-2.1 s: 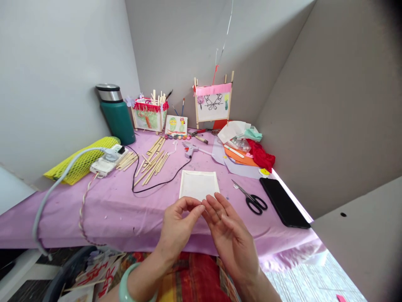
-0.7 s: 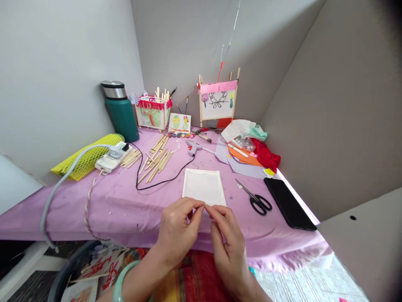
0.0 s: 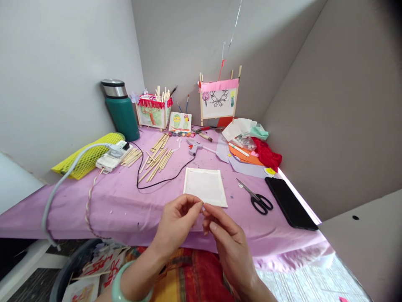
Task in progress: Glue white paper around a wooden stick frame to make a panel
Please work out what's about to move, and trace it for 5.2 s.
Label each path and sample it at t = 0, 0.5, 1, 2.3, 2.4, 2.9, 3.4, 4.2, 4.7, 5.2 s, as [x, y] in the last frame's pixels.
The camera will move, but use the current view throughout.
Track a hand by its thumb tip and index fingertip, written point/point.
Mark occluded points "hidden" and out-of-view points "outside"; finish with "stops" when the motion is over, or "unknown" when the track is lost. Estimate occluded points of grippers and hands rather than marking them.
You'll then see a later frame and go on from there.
left hand: [203, 203]/[202, 206] [198, 210]/[203, 211] [201, 205]/[198, 210] [197, 202]/[202, 205] [197, 203]/[202, 205] [181, 206]/[178, 211] [148, 205]/[156, 197] [197, 190]/[200, 180] [201, 189]/[198, 178] [199, 169]/[200, 170]
right hand: [210, 223]/[205, 207] [213, 227]/[204, 208] [212, 223]/[208, 207] [221, 213]/[212, 207] [219, 213]/[211, 207] [228, 210]/[221, 205] [220, 210]/[213, 198] [216, 193]/[213, 181] [209, 187]/[211, 177] [220, 177]/[220, 171]

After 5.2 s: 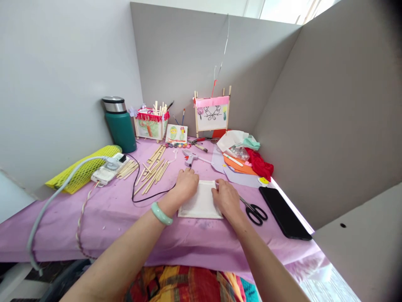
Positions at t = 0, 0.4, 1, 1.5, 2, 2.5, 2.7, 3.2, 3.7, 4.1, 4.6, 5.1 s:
white paper-covered stick frame panel: [202, 199] [205, 198] [214, 197] [216, 201] [211, 204] [177, 192] [177, 193] [178, 192] [180, 193] [205, 197] [203, 190] [196, 202]
left hand: [195, 179]/[196, 181] [200, 176]/[201, 177] [209, 200]/[213, 199] [209, 199]/[214, 196] [205, 189]/[211, 187] [227, 192]/[233, 190] [230, 191]/[236, 195] [225, 191]/[229, 196] [223, 191]/[230, 188] [198, 182]/[195, 165] [183, 190]/[186, 189] [179, 192]/[182, 189]
right hand: [216, 188]/[216, 182] [226, 180]/[223, 176] [231, 184]/[225, 184] [235, 186]/[223, 180] [229, 188]/[220, 184] [227, 195]/[219, 191] [227, 197]/[218, 194] [226, 196]/[217, 197] [225, 197]/[217, 196] [222, 194]/[219, 200] [223, 186]/[219, 189] [216, 212]/[218, 196]

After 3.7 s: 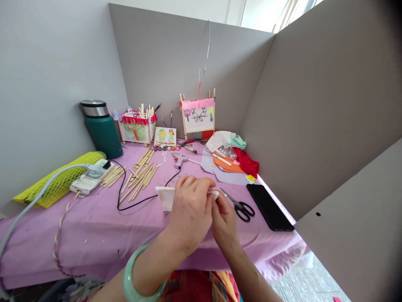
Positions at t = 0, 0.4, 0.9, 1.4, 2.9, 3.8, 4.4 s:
white paper-covered stick frame panel: [166, 198] [192, 200] [192, 193] [185, 205] [187, 201] [190, 205] [191, 204]
left hand: [208, 192]/[215, 189] [183, 185]/[179, 169] [171, 194]/[175, 192] [167, 197]/[170, 193] [175, 174]/[177, 177] [173, 195]/[175, 194] [173, 195]/[175, 194]
right hand: [211, 198]/[204, 198] [209, 195]/[206, 202] [211, 186]/[208, 190] [204, 214]/[206, 197] [211, 179]/[209, 185] [194, 184]/[192, 187] [238, 266]/[240, 268]

